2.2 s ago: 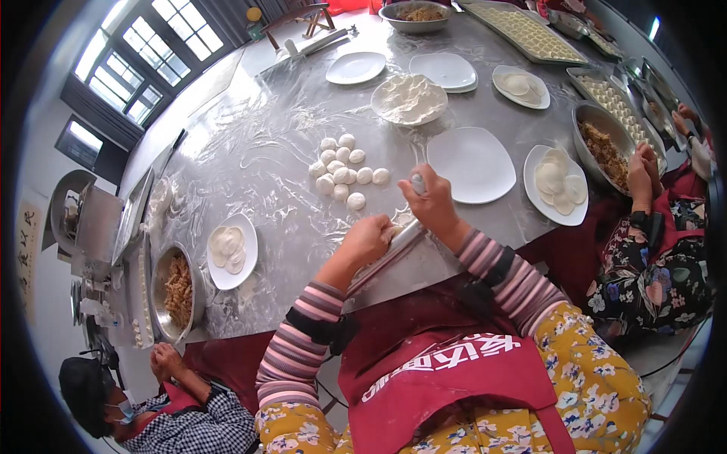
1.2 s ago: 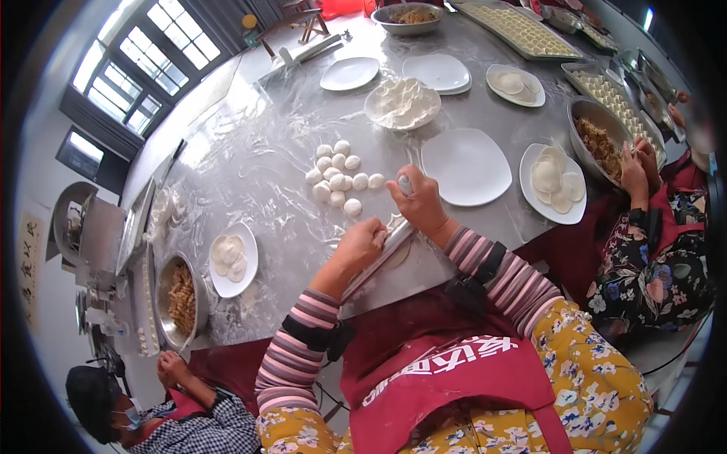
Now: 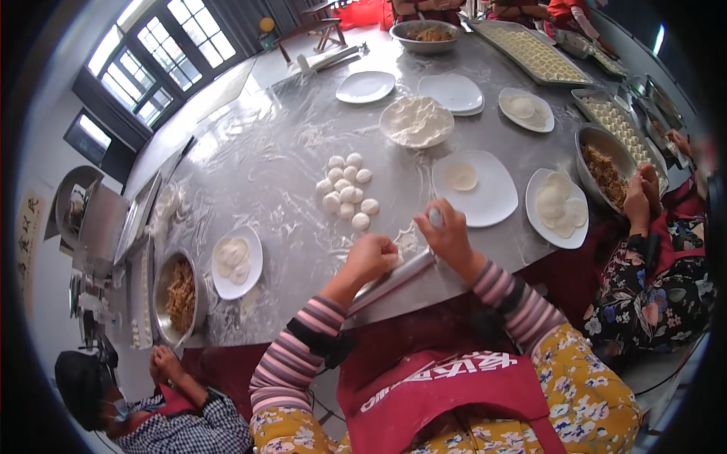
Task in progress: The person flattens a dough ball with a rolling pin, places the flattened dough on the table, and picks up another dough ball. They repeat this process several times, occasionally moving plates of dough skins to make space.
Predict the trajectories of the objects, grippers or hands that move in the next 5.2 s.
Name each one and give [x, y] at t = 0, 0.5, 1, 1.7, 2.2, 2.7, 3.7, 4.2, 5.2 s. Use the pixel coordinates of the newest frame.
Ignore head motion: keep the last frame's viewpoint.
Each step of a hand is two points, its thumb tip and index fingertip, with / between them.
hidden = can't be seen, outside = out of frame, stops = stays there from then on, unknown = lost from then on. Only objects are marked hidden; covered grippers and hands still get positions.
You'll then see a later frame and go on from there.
metal rolling pin with handle: [395, 279] [395, 274] [397, 275] [390, 291] [395, 284] [399, 281] [398, 277] [392, 278] [400, 298]
white dough piece: [394, 258] [401, 254] [403, 255] [404, 265] [404, 261] [404, 258] [401, 258] [398, 259] [463, 182]
left hand: [395, 259]/[391, 255] [398, 255]/[394, 252] [398, 255]/[393, 253] [395, 265]/[392, 264] [399, 264]/[394, 263] [397, 259]/[395, 257] [396, 257]/[393, 254] [389, 257]/[389, 256] [373, 215]/[374, 203]
right hand: [419, 220]/[431, 214] [416, 213]/[428, 210] [418, 216]/[430, 211] [426, 226]/[438, 223] [422, 223]/[436, 216] [421, 221]/[434, 215] [422, 218]/[435, 215] [417, 216]/[430, 213] [437, 253]/[452, 249]

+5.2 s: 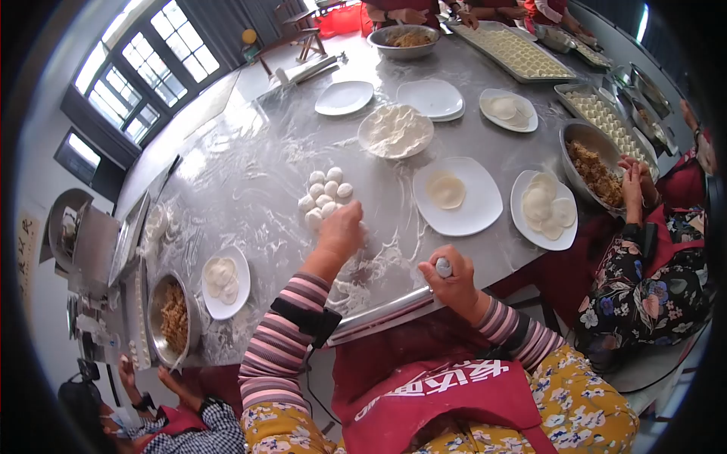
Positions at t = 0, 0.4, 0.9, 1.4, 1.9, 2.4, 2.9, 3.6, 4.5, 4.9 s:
metal rolling pin with handle: [384, 313] [377, 294] [383, 299] [381, 302] [381, 308] [382, 308] [378, 308] [377, 289] [378, 287] [385, 318]
white dough piece: [356, 218] [378, 272] [386, 277] [390, 280] [392, 281] [395, 280] [393, 279] [392, 256] [384, 264] [385, 275]
left hand: [355, 229]/[355, 217] [376, 273]/[375, 269] [381, 271]/[378, 268] [381, 273]/[377, 271] [382, 277]/[378, 273] [382, 276]/[379, 273] [378, 277]/[377, 277] [384, 263]/[379, 264] [378, 267]/[375, 266] [378, 265]/[376, 262]
right hand: [419, 266]/[434, 262] [398, 235]/[411, 232] [405, 241]/[417, 236] [409, 244]/[421, 239] [415, 251]/[427, 248] [413, 247]/[425, 243] [410, 245]/[423, 242] [395, 227]/[407, 222] [396, 225]/[409, 221] [427, 273]/[441, 270]

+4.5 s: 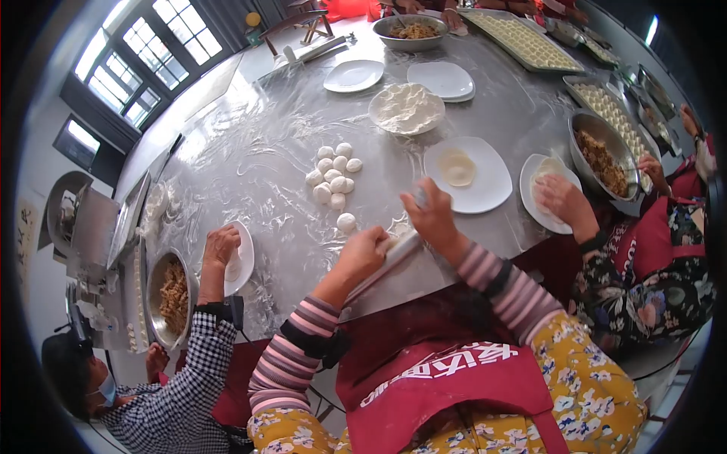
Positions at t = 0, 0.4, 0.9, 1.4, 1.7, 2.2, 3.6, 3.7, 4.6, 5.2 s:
metal rolling pin with handle: [389, 262] [397, 293] [401, 294] [391, 293] [385, 290] [396, 288] [389, 286] [388, 273] [392, 278] [390, 261]
white dough piece: [392, 242] [392, 253] [478, 171] stops
white dough piece: [346, 222] [346, 222] [346, 222] [346, 222] [346, 222] [393, 246] [397, 255] [396, 252] [398, 253] [398, 234]
white dough piece: [321, 194] [321, 194] [321, 194] [321, 194] [361, 207] stops
left hand: [387, 243]/[384, 242] [387, 241]/[385, 238] [366, 224]/[360, 204] [321, 206]/[317, 190] [338, 221]/[337, 210] [394, 243]/[383, 238] [386, 249]/[384, 247] [387, 247]/[387, 245] [389, 249]/[384, 250] [391, 241]/[387, 241]
right hand: [408, 200]/[422, 195] [439, 248]/[454, 245] [436, 246]/[450, 239] [434, 238]/[449, 236] [432, 233]/[446, 232] [434, 236]/[447, 234] [422, 223]/[436, 219] [410, 208]/[423, 203] [419, 215]/[433, 211] [405, 198]/[418, 195]

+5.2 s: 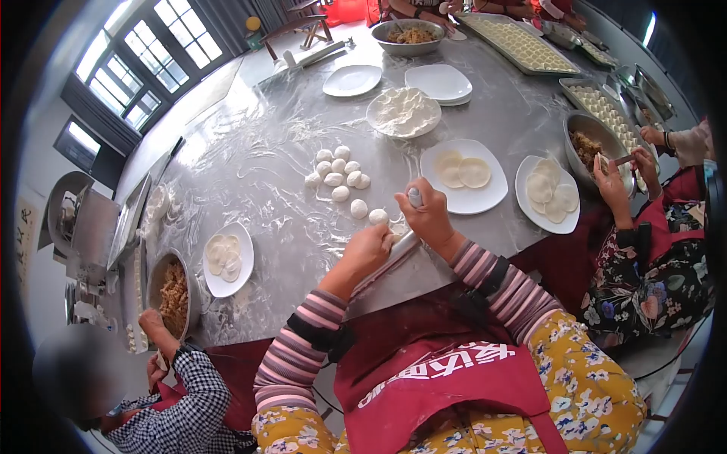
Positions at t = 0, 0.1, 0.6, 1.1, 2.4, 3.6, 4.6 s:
metal rolling pin with handle: [387, 260] [390, 265] [391, 270] [387, 267] [383, 278] [384, 263] [385, 260]
white dough piece: [395, 235] [399, 242] [400, 247] [390, 248] [453, 183] stops
white dough piece: [378, 217] [378, 217] [378, 217] [378, 217] [381, 257] [387, 248] [393, 238]
left hand: [388, 241]/[385, 242] [388, 242]/[385, 243] [389, 243]/[387, 243] [383, 249]/[379, 251] [374, 249]/[373, 246] [380, 251]/[374, 250] [388, 244]/[381, 245]
right hand: [402, 199]/[415, 195] [410, 208]/[422, 204] [414, 213]/[428, 208] [409, 206]/[423, 200] [411, 214]/[424, 208] [404, 200]/[418, 194] [400, 197]/[413, 192]

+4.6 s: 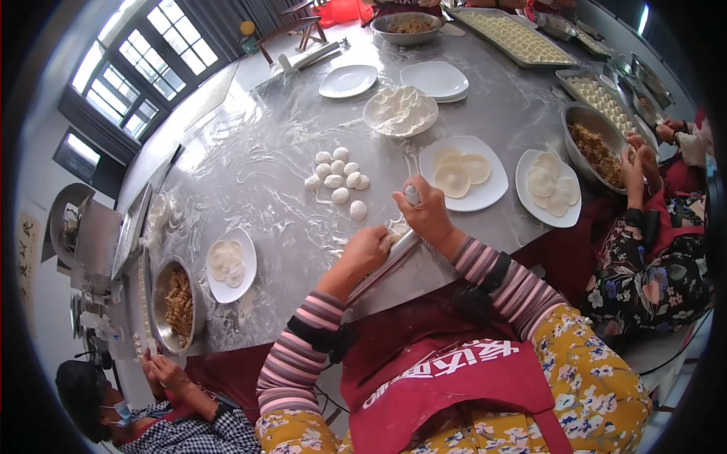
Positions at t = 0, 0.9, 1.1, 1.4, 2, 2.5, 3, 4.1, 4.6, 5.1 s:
metal rolling pin with handle: [386, 260] [387, 268] [391, 271] [419, 276] [395, 288] [392, 268] [385, 260] [394, 287] stops
white dough piece: [394, 237] [386, 253] [389, 252] [434, 201] [462, 175] stops
white dough piece: [358, 210] [358, 210] [358, 210] [358, 210] [386, 255] [399, 249] [394, 236] [398, 245] [396, 255] [396, 260]
left hand: [389, 244]/[382, 245] [382, 252]/[382, 250] [382, 252]/[379, 253] [426, 194]/[423, 190] [383, 248]/[376, 241] [393, 245]/[390, 242] [388, 244]/[383, 241] [388, 241]/[383, 241] [388, 246]/[384, 250] [384, 249]/[383, 251]
right hand: [400, 197]/[412, 192] [405, 207]/[419, 200] [408, 213]/[421, 204] [431, 241]/[444, 233] [425, 234]/[438, 228] [409, 202]/[420, 198] [400, 196]/[412, 190] [430, 231]/[443, 228] [422, 223]/[434, 217] [427, 227]/[440, 222]

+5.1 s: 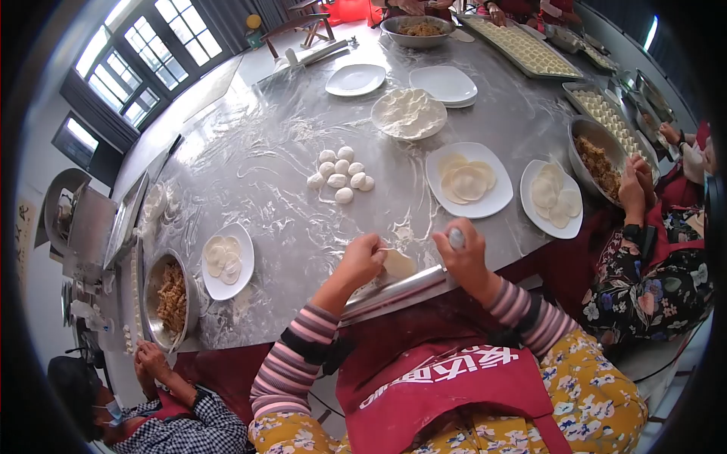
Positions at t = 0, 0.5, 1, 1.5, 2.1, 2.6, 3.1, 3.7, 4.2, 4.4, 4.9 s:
metal rolling pin with handle: [396, 292] [396, 290] [397, 286] [401, 277] [407, 285] [394, 297] [393, 298] [397, 291] [392, 281] [395, 288] [398, 298]
white dough piece: [398, 264] [400, 261] [397, 260] [394, 257] [463, 159] stops
white dough piece: [344, 195] [344, 195] [344, 195] [344, 195] [344, 195] [344, 195] [384, 271] [393, 262] stops
white dough piece: [337, 180] [337, 180] [337, 180] [337, 180] [342, 212] [347, 243] [354, 227] stops
white dough piece: [367, 183] [367, 183] [367, 183] [367, 183] [363, 192] [405, 207] stops
white dough piece: [356, 168] [356, 168] [356, 168] [356, 168] [360, 170] [385, 198] stops
left hand: [387, 253]/[385, 254] [387, 250]/[385, 251] [384, 247]/[382, 245] [391, 247]/[387, 247] [363, 178]/[352, 159] [347, 221]/[335, 213] [383, 266]/[374, 262] [392, 262]/[386, 259] [392, 257]/[387, 255] [389, 263]/[385, 259] [383, 261]/[380, 261]
right hand: [433, 233]/[447, 229] [430, 227]/[444, 224] [429, 225]/[443, 221] [423, 225]/[435, 218] [435, 246]/[449, 239] [438, 244]/[452, 241] [437, 243]/[451, 242] [427, 229]/[440, 225] [422, 219]/[436, 212] [427, 229]/[437, 225] [434, 235]/[447, 232]

